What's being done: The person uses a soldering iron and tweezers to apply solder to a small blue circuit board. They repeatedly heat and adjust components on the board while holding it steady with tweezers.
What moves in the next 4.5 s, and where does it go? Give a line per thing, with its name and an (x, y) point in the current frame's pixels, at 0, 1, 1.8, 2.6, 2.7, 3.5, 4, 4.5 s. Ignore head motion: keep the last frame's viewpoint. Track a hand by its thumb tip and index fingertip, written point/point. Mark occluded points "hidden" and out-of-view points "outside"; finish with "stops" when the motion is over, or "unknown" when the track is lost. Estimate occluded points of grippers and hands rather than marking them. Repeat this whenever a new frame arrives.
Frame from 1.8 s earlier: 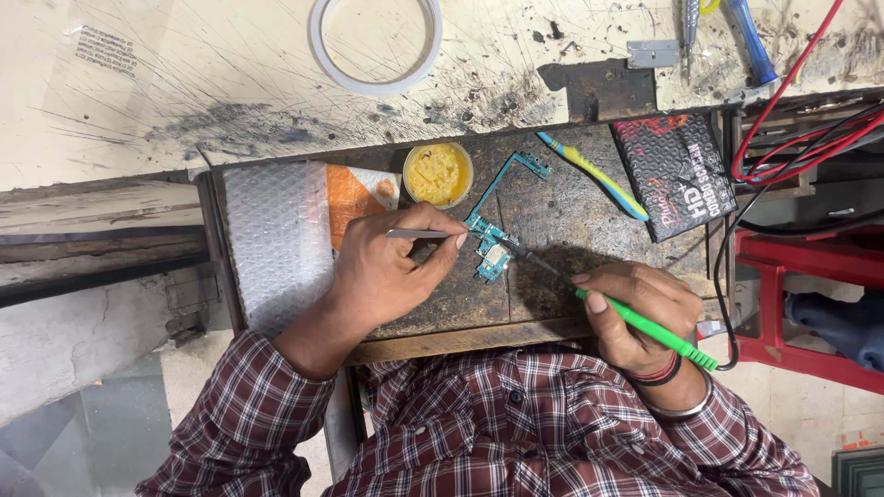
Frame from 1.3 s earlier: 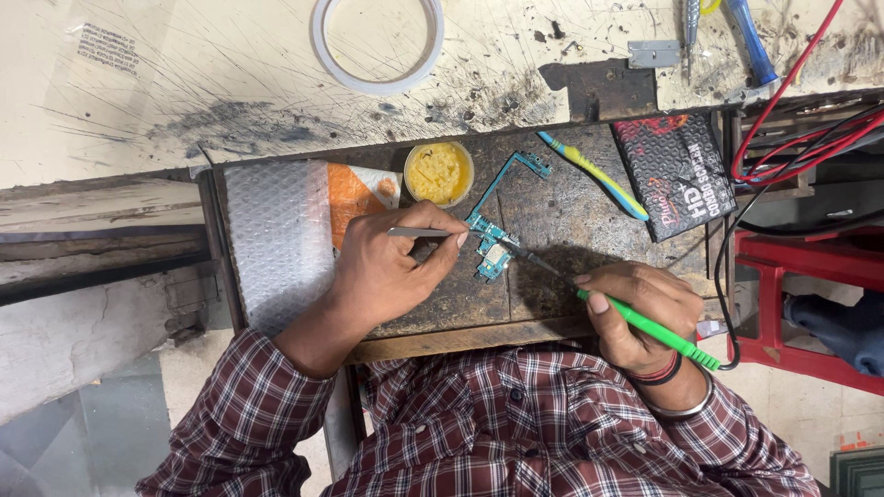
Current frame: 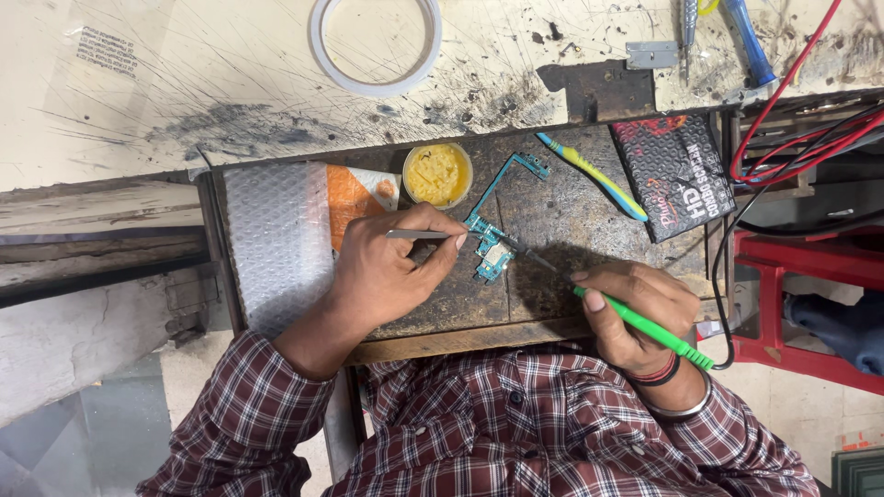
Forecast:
green-handled soldering iron: (609, 304) (630, 266) (653, 285) (643, 297) (641, 302) (643, 306) (613, 326) (613, 327)
metal tweezers: (431, 235) (417, 223) (389, 220) (417, 230) (423, 228) (468, 244) (464, 250) (466, 251)
small blue circuit board: (490, 240) (486, 240) (452, 248) (446, 260) (446, 260) (453, 258) stops
left hand: (461, 240)/(454, 229) (449, 223)/(441, 215) (423, 221)/(417, 218) (456, 231)/(451, 222) (463, 232)/(458, 222) (496, 245)/(497, 235) (492, 247)/(490, 241) (494, 250)/(489, 244)
right hand: (589, 281)/(588, 278) (619, 246)/(617, 236) (648, 265)/(637, 260) (641, 280)/(634, 274) (641, 286)/(635, 278) (639, 294)/(636, 286) (600, 314)/(608, 303) (600, 312)/(604, 303)

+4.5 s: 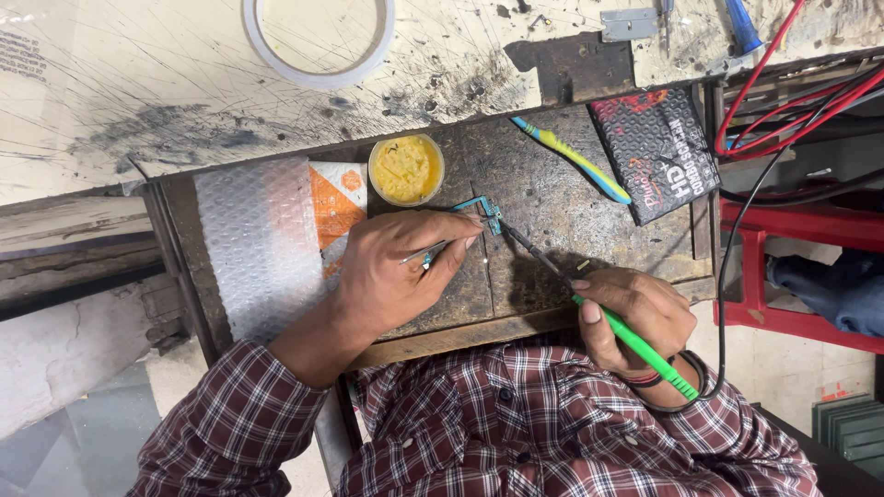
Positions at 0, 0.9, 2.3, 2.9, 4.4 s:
green-handled soldering iron: (598, 311) (591, 310) (590, 307) (592, 304) (620, 278)
metal tweezers: (442, 244) (438, 244) (438, 241) (439, 238) (414, 214)
small blue circuit board: (430, 254) (427, 254) (427, 251) (427, 249) (462, 227)
left hand: (471, 241)/(466, 235) (468, 240)/(462, 234) (468, 237)/(463, 231) (467, 234)/(462, 230) (438, 219)/(437, 207)
right hand: (584, 297)/(588, 287) (578, 296)/(581, 285) (578, 293)/(581, 284) (579, 289)/(582, 281) (619, 268)/(614, 256)

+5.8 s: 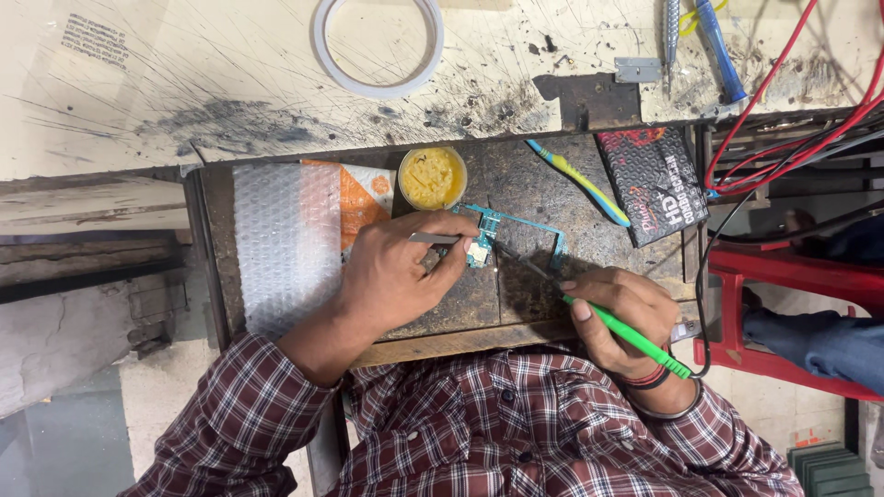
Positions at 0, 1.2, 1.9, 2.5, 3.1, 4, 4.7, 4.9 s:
green-handled soldering iron: (593, 312) (560, 250) (555, 247) (587, 276) (601, 294) (592, 283) (597, 281) (602, 290)
metal tweezers: (445, 239) (432, 195) (419, 185) (436, 242) (422, 229) (398, 204) (427, 226) (421, 217)
small blue circuit board: (488, 232) (471, 201) (465, 196) (476, 220) (475, 227) (471, 233) (479, 230) (479, 227)
left hand: (468, 245)/(467, 233) (451, 204)/(454, 193) (441, 195)/(445, 184) (460, 251)/(462, 240) (447, 235)/(449, 220) (427, 204)/(418, 193) (445, 230)/(445, 217) (446, 219)/(444, 208)
right hand: (576, 296)/(579, 291) (550, 244)/(548, 236) (545, 239)/(542, 230) (577, 262)/(577, 260) (590, 278)/(585, 275) (579, 268)/(575, 264) (589, 267)/(586, 263) (592, 272)/(587, 268)

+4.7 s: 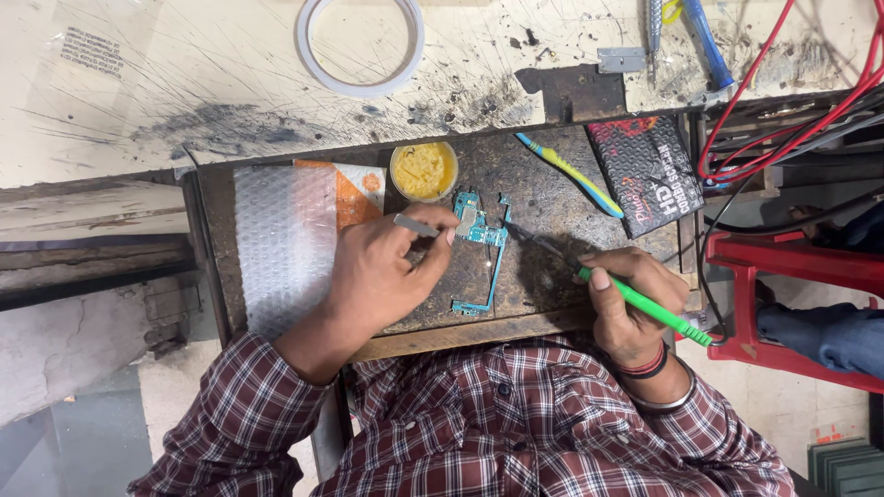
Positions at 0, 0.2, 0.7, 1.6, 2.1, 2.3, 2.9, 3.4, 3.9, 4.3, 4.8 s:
green-handled soldering iron: (608, 283) (614, 293) (613, 293) (611, 287) (609, 290) (596, 299) (590, 308) (590, 302) (593, 300) (593, 300) (579, 313)
metal tweezers: (428, 231) (421, 221) (413, 222) (430, 236) (445, 239) (445, 240) (445, 241) (450, 244) (444, 237) (446, 241) (450, 243)
small blue circuit board: (482, 233) (482, 230) (483, 234) (487, 219) stops
left hand: (447, 234)/(446, 220) (448, 222)/(445, 211) (451, 224)/(446, 213) (463, 241)/(462, 230) (468, 243)/(468, 234) (468, 246)/(469, 234) (467, 248)/(470, 238) (470, 252)/(473, 238) (464, 241)/(467, 234) (469, 246)/(469, 235) (471, 247)/(476, 238)
right hand: (600, 268)/(596, 264) (603, 274)/(597, 270) (605, 274)/(600, 271) (603, 274)/(597, 268) (602, 274)/(599, 268) (587, 284)/(588, 281) (578, 294)/(583, 290) (579, 288)/(581, 284) (586, 287)/(586, 282) (585, 288)/(585, 283) (566, 296)/(571, 291)

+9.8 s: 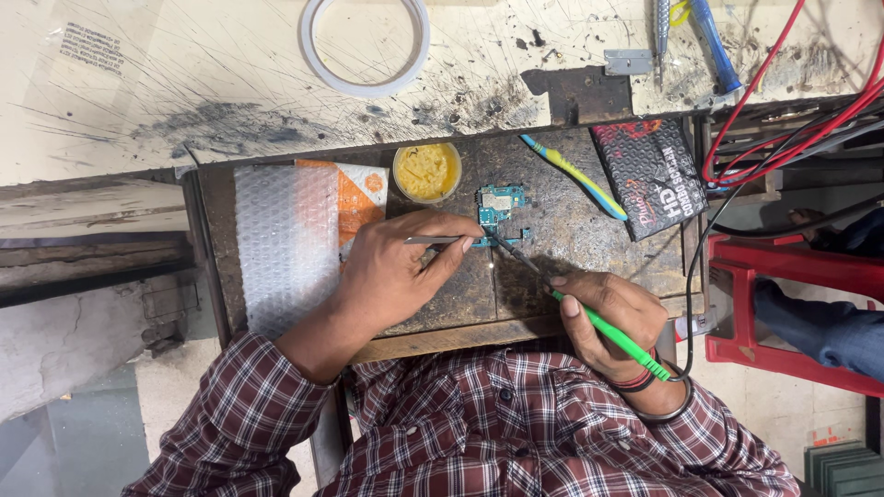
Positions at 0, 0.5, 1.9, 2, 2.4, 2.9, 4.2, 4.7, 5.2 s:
green-handled soldering iron: (579, 304) (579, 303) (537, 189) (534, 186) (535, 173) (536, 173) (536, 185) (536, 190) (542, 193)
flat dark metal file: hidden hidden hidden hidden hidden (676, 224) (708, 231) (623, 123) (622, 116)
left hand: (469, 246)/(475, 233) (469, 246)/(475, 234) (545, 243)/(523, 232) (542, 237)/(525, 237) (536, 228)/(526, 213) (533, 234)/(523, 212) (536, 227)/(527, 214) (531, 230)/(538, 212) (537, 234)/(540, 215)
right hand: (566, 290)/(565, 285) (566, 289)/(565, 286) (541, 241)/(574, 175) (536, 259)/(574, 192) (683, 260)/(704, 246) (668, 246)/(691, 245) (693, 242)/(709, 219) (665, 191)/(637, 124) (666, 182)/(628, 110)

